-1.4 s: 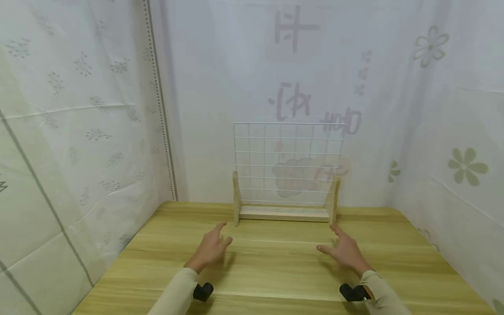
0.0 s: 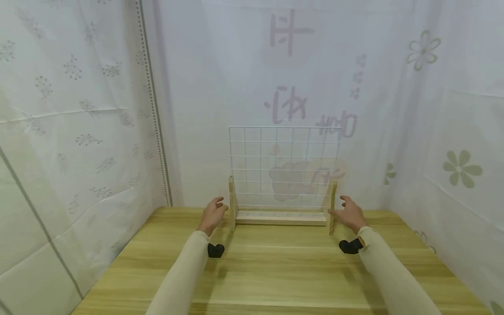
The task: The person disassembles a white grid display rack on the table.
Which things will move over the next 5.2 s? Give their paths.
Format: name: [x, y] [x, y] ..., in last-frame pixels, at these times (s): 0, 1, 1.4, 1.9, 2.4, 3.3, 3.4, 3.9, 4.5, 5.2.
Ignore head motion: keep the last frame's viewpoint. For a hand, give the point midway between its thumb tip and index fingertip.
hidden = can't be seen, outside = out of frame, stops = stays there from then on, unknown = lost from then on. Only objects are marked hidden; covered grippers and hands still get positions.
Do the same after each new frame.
white wire grid panel: [283, 171] [284, 171] [283, 172] [282, 174] [277, 177] [272, 182] [271, 182] [270, 183] stops
wooden rack base: [281, 217] [281, 216] [281, 218] [280, 220] [277, 223] [272, 227] [273, 227] [272, 229] stops
left hand: [219, 202] [225, 183] [225, 184] [223, 184] [219, 189] [214, 197] [215, 196] [215, 202] [214, 206] [214, 207]
right hand: [331, 204] [330, 189] [329, 187] [330, 188] [326, 192] [316, 201] [316, 202] [314, 205] [291, 190] [280, 181]

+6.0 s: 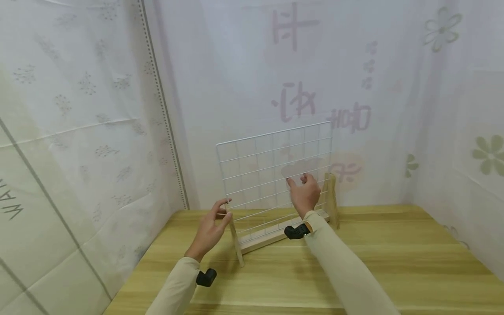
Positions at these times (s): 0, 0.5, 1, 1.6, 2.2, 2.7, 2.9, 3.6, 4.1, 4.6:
white wire grid panel: [280, 183] [279, 182] [279, 173] [278, 166] [280, 147] [288, 129] [292, 122] [314, 157] [332, 182] [343, 204]
right hand: [289, 178] [287, 180] [292, 165] [291, 155] [297, 136] [306, 121] [311, 117] [335, 144] [347, 166] [356, 182]

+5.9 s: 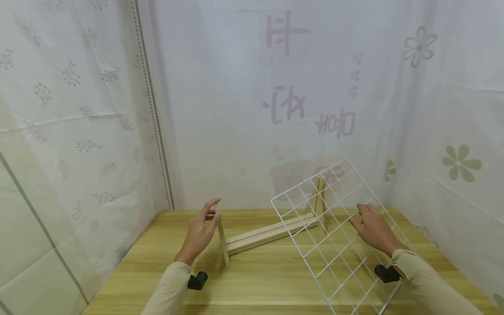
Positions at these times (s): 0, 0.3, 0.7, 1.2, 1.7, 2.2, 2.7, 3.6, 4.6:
white wire grid panel: [344, 238] [347, 243] [348, 245] [351, 246] [355, 250] [358, 255] [361, 258] [363, 265] [362, 266]
left hand: [214, 207] [214, 208] [214, 207] [214, 209] [214, 209] [215, 210] [214, 211] [212, 214] [212, 219]
right hand: [350, 214] [352, 221] [353, 224] [353, 228] [357, 235] [360, 241] [361, 245] [361, 257] [359, 253]

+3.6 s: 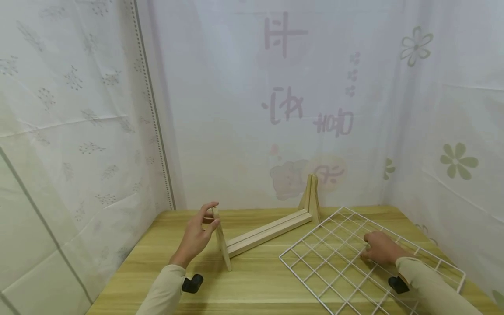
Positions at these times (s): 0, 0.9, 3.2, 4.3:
white wire grid panel: [363, 262] [363, 264] [353, 264] hidden
wooden rack base: [271, 233] [270, 234] [258, 239] hidden
left hand: [213, 214] [212, 218] [244, 267] unknown
right hand: [361, 254] [359, 251] [343, 247] unknown

